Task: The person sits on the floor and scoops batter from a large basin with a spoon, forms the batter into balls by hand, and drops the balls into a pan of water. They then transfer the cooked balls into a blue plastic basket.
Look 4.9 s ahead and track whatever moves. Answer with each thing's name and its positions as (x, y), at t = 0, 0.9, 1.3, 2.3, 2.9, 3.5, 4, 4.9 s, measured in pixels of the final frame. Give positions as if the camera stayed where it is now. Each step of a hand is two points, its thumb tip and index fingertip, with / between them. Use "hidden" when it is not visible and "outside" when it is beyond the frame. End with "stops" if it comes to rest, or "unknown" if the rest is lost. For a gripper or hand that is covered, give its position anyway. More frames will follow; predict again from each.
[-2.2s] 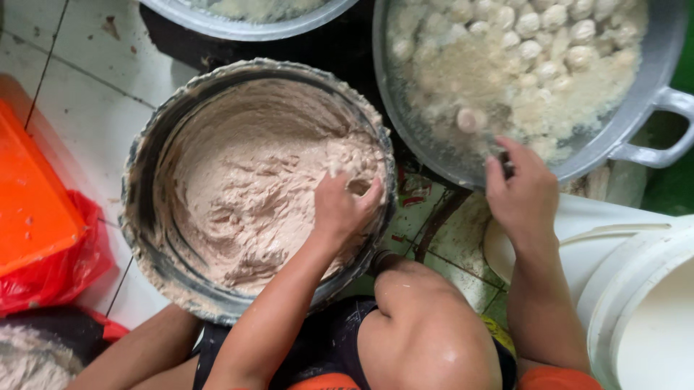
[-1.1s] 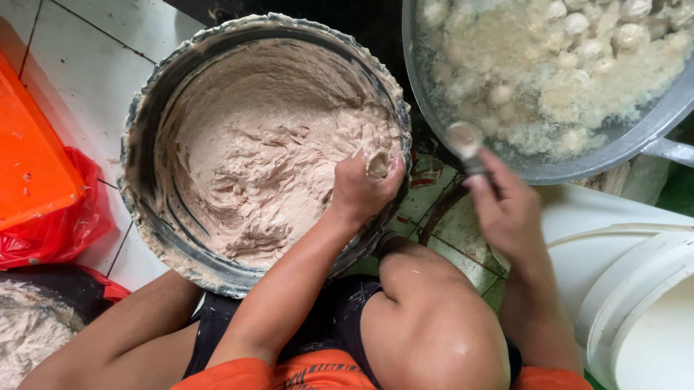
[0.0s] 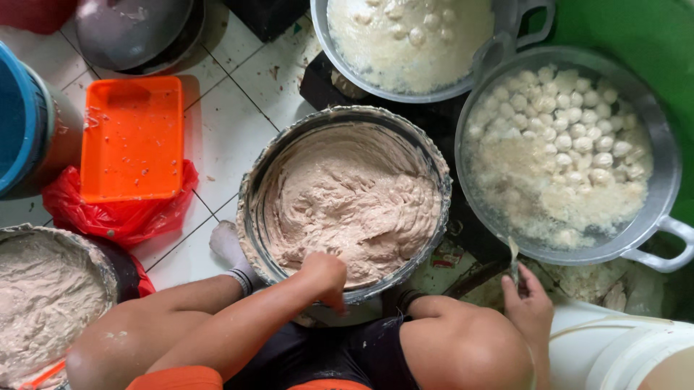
dark basin of pinkish batter: (345, 204) (339, 211) (335, 211) (280, 197) (216, 150) (208, 143) (213, 140) (230, 148)
left hand: (342, 314)/(328, 286) (344, 289)/(342, 288) (343, 288)/(341, 288) (308, 270)/(308, 269) (239, 214)/(238, 214) (258, 207)/(249, 194) (230, 168)/(225, 158) (239, 174)/(228, 164)
right hand: (504, 272)/(518, 258) (489, 278)/(497, 263) (485, 285)/(493, 270) (483, 250)/(486, 237) (428, 327)/(437, 314) (394, 310)/(402, 302) (354, 278)/(364, 276) (354, 229)/(364, 231)

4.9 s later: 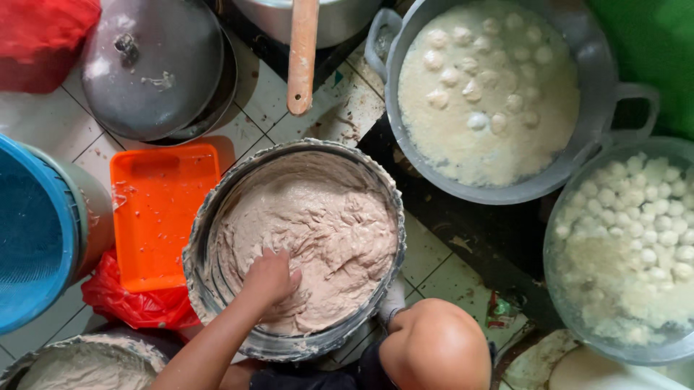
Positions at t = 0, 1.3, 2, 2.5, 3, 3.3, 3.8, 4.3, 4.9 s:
wire skimmer with wooden handle: (303, 52) (303, 52) (303, 52) outside outside outside outside outside outside
left hand: (302, 269)/(285, 253) (327, 293)/(313, 273) (330, 283)/(322, 267) (326, 286)/(328, 274) (328, 282)/(329, 271) (325, 280)/(325, 267) (320, 280)/(321, 266) (321, 280)/(322, 267) (327, 276)/(328, 264)
right hand: (423, 317)/(428, 311) (468, 208)/(497, 198) (315, 99)/(343, 61) (275, 45)/outside (295, 66)/(296, 59) (332, 67)/(323, 41) (346, 52)/(343, 36) (354, 49)/(358, 42) (236, 33)/(242, 40)

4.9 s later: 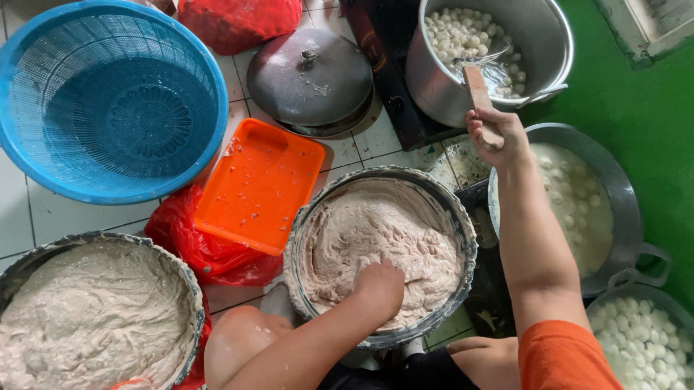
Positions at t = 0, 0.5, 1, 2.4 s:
wire skimmer with wooden handle: (477, 87) (504, 98) (542, 114) (232, 150)
scoop of cooked meatballs: hidden (468, 41) (523, 34) (131, 144)
left hand: (392, 288)/(392, 279) (388, 288)/(387, 281) (384, 288)/(384, 277) (375, 277)/(367, 257)
right hand: (468, 88)/(462, 94) (491, 140)/(493, 121) (524, 168)/(527, 143) (283, 199)/(268, 170)

